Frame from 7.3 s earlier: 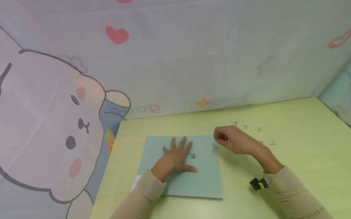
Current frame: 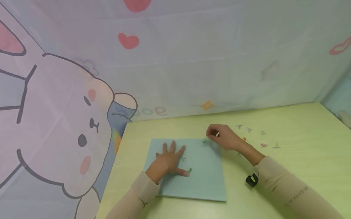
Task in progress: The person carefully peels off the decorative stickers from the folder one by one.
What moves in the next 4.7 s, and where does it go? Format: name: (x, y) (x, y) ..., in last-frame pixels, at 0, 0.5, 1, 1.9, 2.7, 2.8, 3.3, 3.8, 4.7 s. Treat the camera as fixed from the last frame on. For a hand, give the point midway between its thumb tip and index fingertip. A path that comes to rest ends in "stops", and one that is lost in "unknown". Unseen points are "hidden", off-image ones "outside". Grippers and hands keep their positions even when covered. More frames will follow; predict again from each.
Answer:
dark green winged insect sticker: (205, 142) (220, 129) (222, 130) hidden (224, 131) stops
green caterpillar sticker: (190, 170) (190, 170) (190, 170) (190, 170) (190, 171) (189, 170) (189, 171) (190, 171) (198, 162)
right hand: (205, 136) (218, 126) (223, 132) (210, 136) (189, 167) (190, 168) (190, 169) (190, 169) (197, 159)

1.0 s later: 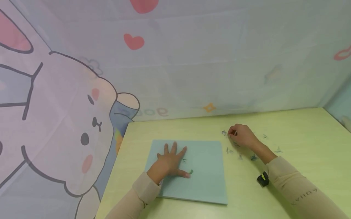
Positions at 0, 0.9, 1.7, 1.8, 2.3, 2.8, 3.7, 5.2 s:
green caterpillar sticker: (191, 172) (191, 172) (191, 172) (190, 172) (190, 172) (191, 172) (199, 164) (233, 123)
right hand: (225, 134) (212, 138) (190, 169) (191, 169) (191, 170) (191, 170) (198, 160) (231, 123)

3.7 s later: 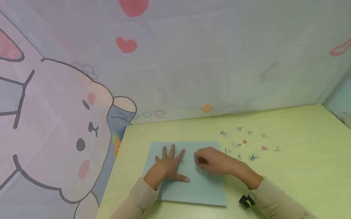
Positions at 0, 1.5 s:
green caterpillar sticker: (197, 165) (231, 123)
right hand: (196, 162) (228, 123)

